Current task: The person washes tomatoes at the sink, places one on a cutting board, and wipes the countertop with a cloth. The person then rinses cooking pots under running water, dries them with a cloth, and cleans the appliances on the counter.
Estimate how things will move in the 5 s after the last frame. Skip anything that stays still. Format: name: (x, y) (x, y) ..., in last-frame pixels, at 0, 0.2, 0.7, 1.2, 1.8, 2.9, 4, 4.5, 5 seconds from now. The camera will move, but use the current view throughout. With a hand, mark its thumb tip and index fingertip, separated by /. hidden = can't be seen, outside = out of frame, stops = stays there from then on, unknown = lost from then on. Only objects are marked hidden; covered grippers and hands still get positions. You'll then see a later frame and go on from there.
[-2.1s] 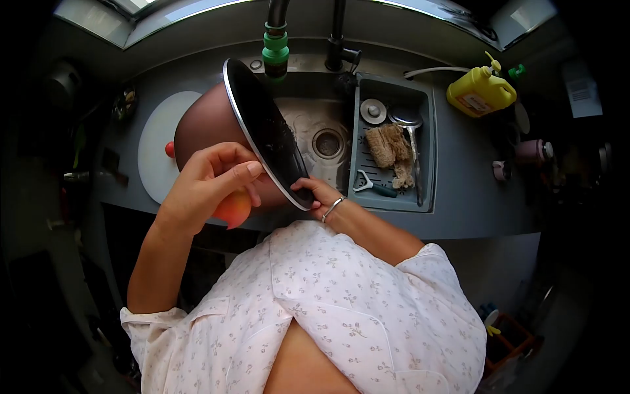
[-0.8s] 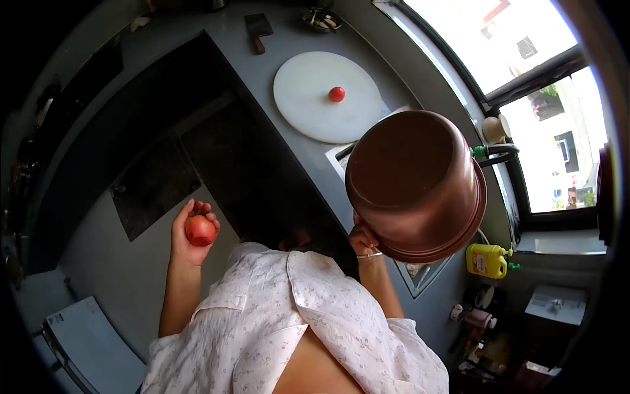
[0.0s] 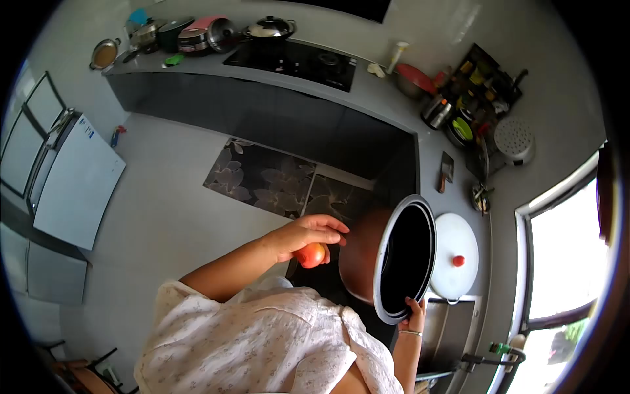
copper-colored inner pot: (389, 258) (364, 237) (331, 181) (257, 145) (148, 103) (125, 67) (129, 58) (129, 50) (128, 48)
large red tomato: (310, 254) (289, 248) (282, 211) (220, 177) (128, 127) (106, 87) (116, 68) (115, 61) (113, 60)
green cloth: (174, 60) (174, 60) (174, 60) (174, 60) (174, 60) (174, 60) (156, 46) (147, 47) (124, 35)
left hand: (338, 237)/(346, 233) (316, 235)/(323, 215) (302, 200)/(312, 189) (230, 161)/(232, 155) (133, 116)/(133, 113) (113, 73)/(118, 77) (118, 65)/(121, 65) (119, 57)/(123, 57) (118, 55)/(123, 55)
right hand: (408, 300)/(414, 290) (397, 271)/(402, 262) (375, 197)/(374, 190) (301, 142)/(299, 143) (200, 101)/(204, 101) (124, 65)/(126, 62) (160, 47)/(160, 46) (149, 49)/(150, 51) (127, 41)/(126, 40)

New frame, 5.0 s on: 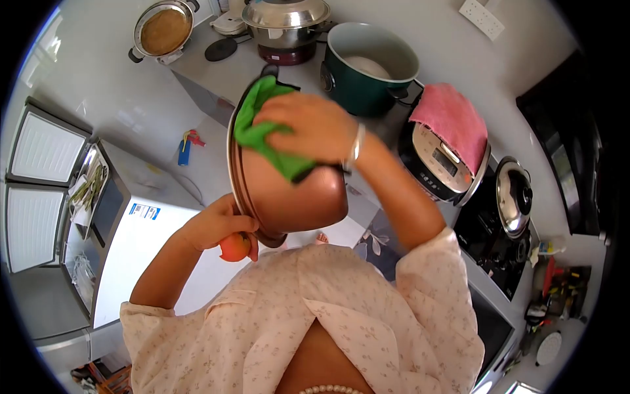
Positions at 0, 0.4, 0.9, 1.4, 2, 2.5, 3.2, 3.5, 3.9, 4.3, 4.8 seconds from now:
copper-colored inner pot: (283, 177) (249, 155) (258, 133) (256, 153) (247, 150) (241, 132) (289, 97) (302, 82) (330, 88) (325, 114) (340, 129)
large red tomato: (234, 246) (215, 232) (233, 224) (206, 229) (191, 221) (183, 213) (237, 155) (249, 134) (202, 138) (231, 162) (268, 170)
green cloth: (268, 126) (342, 160) (253, 156) (321, 131) (280, 128) (318, 192) (390, 147) stops
left hand: (254, 227)/(268, 214) (225, 208)/(237, 193) (248, 201)/(256, 188) (217, 209)/(232, 196) (210, 210)/(227, 194) (195, 199)/(211, 186) (247, 119)/(257, 119) (252, 92)/(263, 91) (207, 94)/(217, 85) (251, 134)/(253, 122) (287, 147)/(291, 135)
right hand: (274, 143)/(266, 124) (329, 147)/(314, 144) (260, 149)/(256, 141) (320, 145)/(316, 135) (290, 137)/(285, 111) (318, 171)/(311, 156) (317, 168)/(325, 149) (324, 150)/(334, 134) (395, 77)/(399, 74) (375, 89)/(376, 86) (388, 106)/(392, 101)

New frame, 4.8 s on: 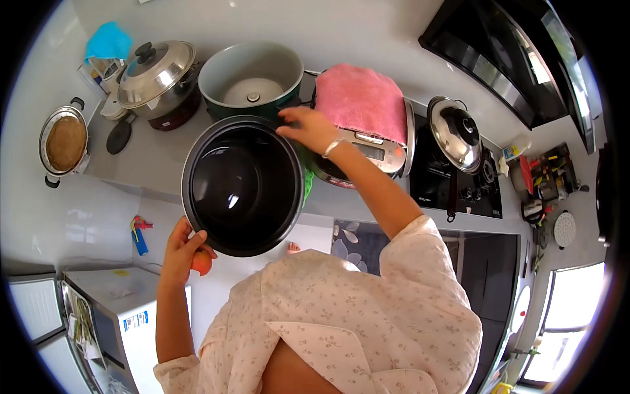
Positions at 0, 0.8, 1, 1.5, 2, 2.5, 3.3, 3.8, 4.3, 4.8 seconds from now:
copper-colored inner pot: (243, 185) (241, 188) (247, 190) (242, 184) (249, 190) (243, 186) (234, 187) (243, 193) (238, 187) (230, 188)
pink cloth: (361, 101) (223, 94) (202, 149) (274, 167) (255, 149) (223, 204) (216, 192) (266, 186) (220, 220) (343, 99)
left hand: (204, 232)/(203, 217) (207, 227)/(208, 215) (212, 236)/(212, 220) (211, 230)/(211, 216) (220, 242)/(222, 227) (214, 236)/(214, 223) (210, 234)/(207, 221) (210, 241)/(211, 227) (214, 237)/(212, 223) (201, 233)/(200, 222)
right hand: (280, 132)/(284, 121) (254, 133)/(239, 114) (220, 174)/(193, 167) (274, 190)/(268, 177) (226, 172)/(225, 147) (213, 195)/(208, 178) (219, 204)/(209, 196) (259, 193)/(257, 180) (231, 235)/(223, 229) (359, 110)/(357, 92)

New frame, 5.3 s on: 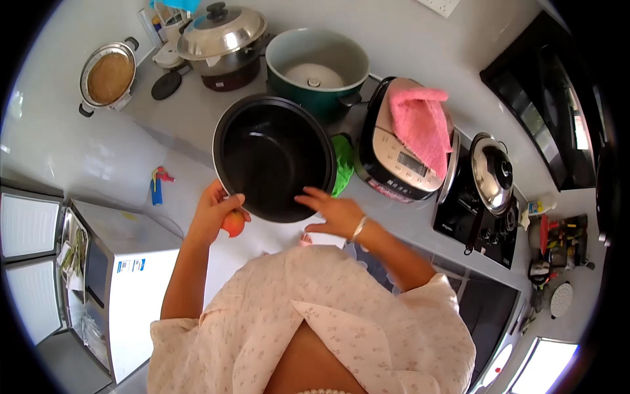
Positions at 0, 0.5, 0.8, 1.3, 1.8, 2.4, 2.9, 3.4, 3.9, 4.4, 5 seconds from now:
copper-colored inner pot: (275, 159) (254, 144) (285, 58) (324, 35) (319, 52) (309, 59) stops
large red tomato: (232, 223) (220, 243) (219, 228) (175, 194) (156, 171) (165, 154) (179, 135) hidden hidden hidden hidden
green cloth: (342, 163) (342, 163) (342, 163) (342, 163) (342, 163) (342, 163) (311, 161) (320, 160) (316, 161) (237, 134) (214, 120)
left hand: (241, 198)/(242, 185) (223, 203)/(218, 188) (208, 187)/(212, 178) (164, 168)/(171, 167) (152, 152)/(156, 153) (160, 142)/(169, 141) (161, 116)/(192, 115) (210, 121)/(300, 204) (153, 144)/(224, 194) (119, 125)/(185, 141) (72, 89)/(97, 85)
right hand: (310, 230)/(301, 199) (323, 196)/(316, 184) (360, 112)/(355, 97) (339, 63)/(342, 54) (318, 74)/(323, 67) (301, 89)/(308, 70) (308, 173)/(312, 158) (309, 176)/(317, 163) (299, 177)/(311, 156) (239, 169)/(235, 151) (211, 139)/(213, 121)

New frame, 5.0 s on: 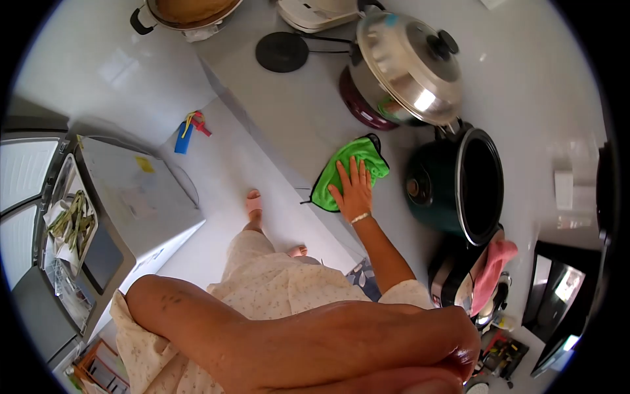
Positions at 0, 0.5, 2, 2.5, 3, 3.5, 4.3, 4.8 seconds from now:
large red tomato: hidden hidden (220, 123) (208, 91) (241, 77) (268, 74) outside outside
green cloth: (349, 170) (280, 97) (390, 227) stops
domed steel lid with black knob: (411, 67) (411, 67) (413, 64) (413, 68) (498, 139) (477, 194) (483, 190) (483, 190)
left hand: outside/(459, 350) (104, 49)/(305, 93) (218, 106)/(238, 111) (207, 76)/(223, 81) (246, 65)/(259, 73) (273, 61)/(286, 71) outside outside
right hand: (331, 186)/(341, 162) (256, 122)/(265, 97) (463, 49)/(474, 40) (448, 31)/(453, 29) (549, 125)/(550, 121) (520, 181)/(523, 177) (398, 99)/(396, 72) (171, 193)/(135, 175)

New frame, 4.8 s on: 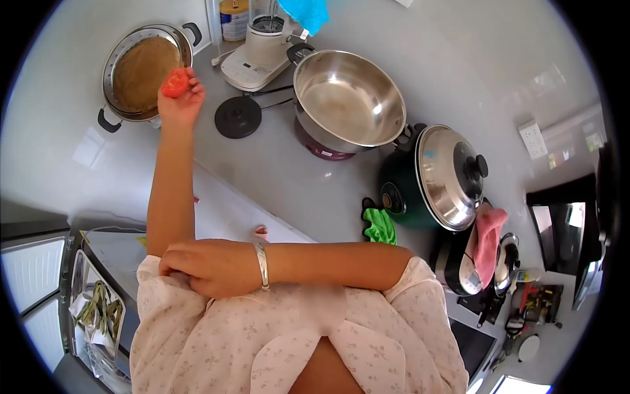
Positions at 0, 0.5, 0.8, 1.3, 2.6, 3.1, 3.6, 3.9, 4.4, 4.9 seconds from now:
large red tomato: (175, 83) (159, 160) (181, 176) (169, 166) (390, 344) (448, 363) outside outside outside outside
steel pot with black handles: (348, 101) (348, 101) (349, 101) (319, 123) (391, 381) outside outside outside outside outside
left hand: (170, 78)/(182, 69) (154, 151)/(166, 145) (175, 166)/(189, 164) (166, 154)/(178, 153) (405, 332)/(394, 346) (459, 358)/(449, 367) outside outside outside outside
right hand: (194, 277)/(165, 272) (351, 142)/(342, 153) (357, 133)/(352, 141) (346, 178)/(354, 163) outside outside outside outside outside outside

